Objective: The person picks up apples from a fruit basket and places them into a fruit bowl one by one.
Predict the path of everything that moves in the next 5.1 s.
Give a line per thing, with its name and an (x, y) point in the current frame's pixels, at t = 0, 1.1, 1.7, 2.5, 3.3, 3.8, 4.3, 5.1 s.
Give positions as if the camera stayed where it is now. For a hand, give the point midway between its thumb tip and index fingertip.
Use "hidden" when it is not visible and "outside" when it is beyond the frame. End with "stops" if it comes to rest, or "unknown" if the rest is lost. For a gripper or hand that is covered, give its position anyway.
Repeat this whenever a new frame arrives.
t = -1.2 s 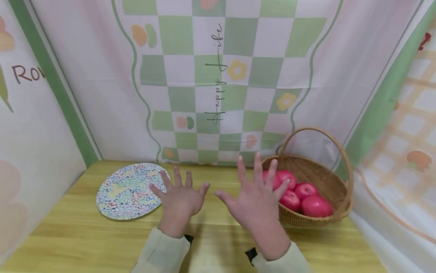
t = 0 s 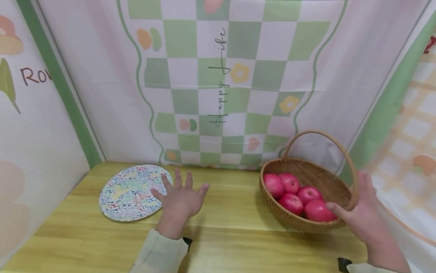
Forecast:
wicker basket with handle: (309, 193) (306, 193) (295, 190) (277, 189) (262, 192) stops
red apple: (273, 186) (271, 187) (262, 189) (247, 193) (237, 199) (238, 200) (239, 202) (239, 197)
red apple: (291, 205) (290, 205) (281, 205) (270, 205) (257, 206) stops
red apple: (319, 212) (319, 210) (311, 207) (296, 203) (281, 203) stops
red apple: (310, 196) (306, 193) (298, 189) (285, 185) (269, 184) (268, 184) (267, 188) (267, 188)
left hand: (208, 178) (210, 180) (216, 182) (255, 187) (254, 194) (255, 195) (256, 197) (254, 190)
right hand: (349, 184) (342, 199) (332, 197) (313, 195) (296, 195) stops

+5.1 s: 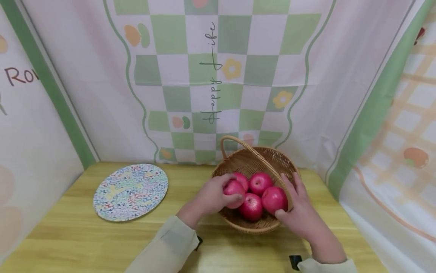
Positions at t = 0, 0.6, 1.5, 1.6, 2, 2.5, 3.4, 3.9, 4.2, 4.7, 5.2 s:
red apple: (233, 194) (229, 189) (209, 186) (202, 187) (179, 183) (154, 182) (131, 178) (126, 175) (124, 174) stops
left hand: (249, 186) (242, 181) (223, 181) (218, 181) (196, 178) (170, 176) (142, 176) (136, 174) (132, 174) (131, 168) (151, 149)

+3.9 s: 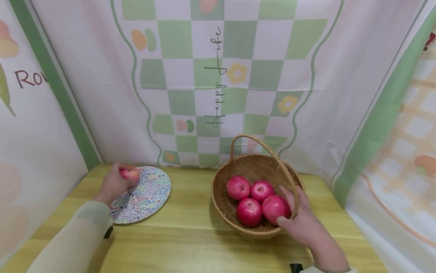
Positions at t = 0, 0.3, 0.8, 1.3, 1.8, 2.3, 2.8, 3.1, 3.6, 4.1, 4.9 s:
red apple: (249, 212) (249, 212) (249, 212) (249, 212) (249, 212) (249, 212) (246, 213) (247, 214) (245, 216) (242, 217) (236, 218)
left hand: (139, 174) (135, 174) (135, 168) (154, 151) (212, 168) (244, 196) (261, 207) (264, 208) (262, 209) (256, 216) (252, 216)

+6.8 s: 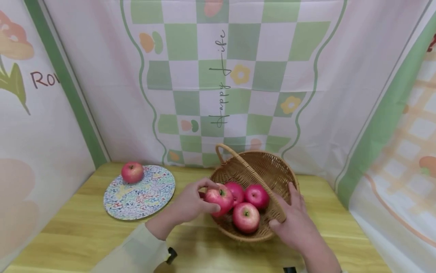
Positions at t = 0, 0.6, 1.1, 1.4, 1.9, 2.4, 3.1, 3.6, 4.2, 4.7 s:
red apple: (219, 200) (172, 176) (159, 176) (160, 175) (158, 172) stops
left hand: (229, 198) (180, 170) (170, 172) (170, 170) (164, 169) (162, 167) (172, 164) (218, 191) (248, 209) (254, 210)

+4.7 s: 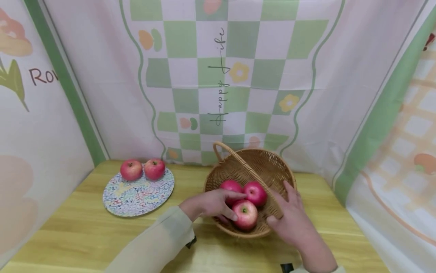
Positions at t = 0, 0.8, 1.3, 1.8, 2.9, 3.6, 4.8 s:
red apple: (244, 215) (246, 219) (246, 220) (247, 217) (228, 207) (180, 195) (114, 191)
left hand: (252, 207) (256, 216) (257, 218) (258, 214) (240, 201) (191, 190) (124, 185)

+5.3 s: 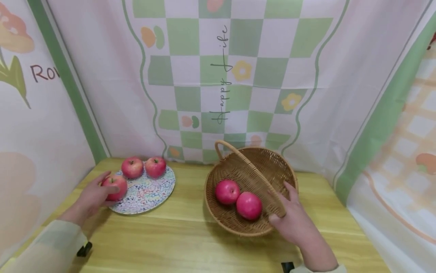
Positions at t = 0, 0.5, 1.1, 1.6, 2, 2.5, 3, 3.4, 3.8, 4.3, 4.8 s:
red apple: (249, 206) (249, 206) (249, 206) (249, 206) (249, 206) (252, 206) (253, 208) (251, 212) (251, 212) (252, 214) (254, 217)
left hand: (123, 180) (119, 179) (155, 170) (226, 186) (249, 196) (263, 199) (266, 207) (263, 208) (262, 206) (265, 211) (268, 211)

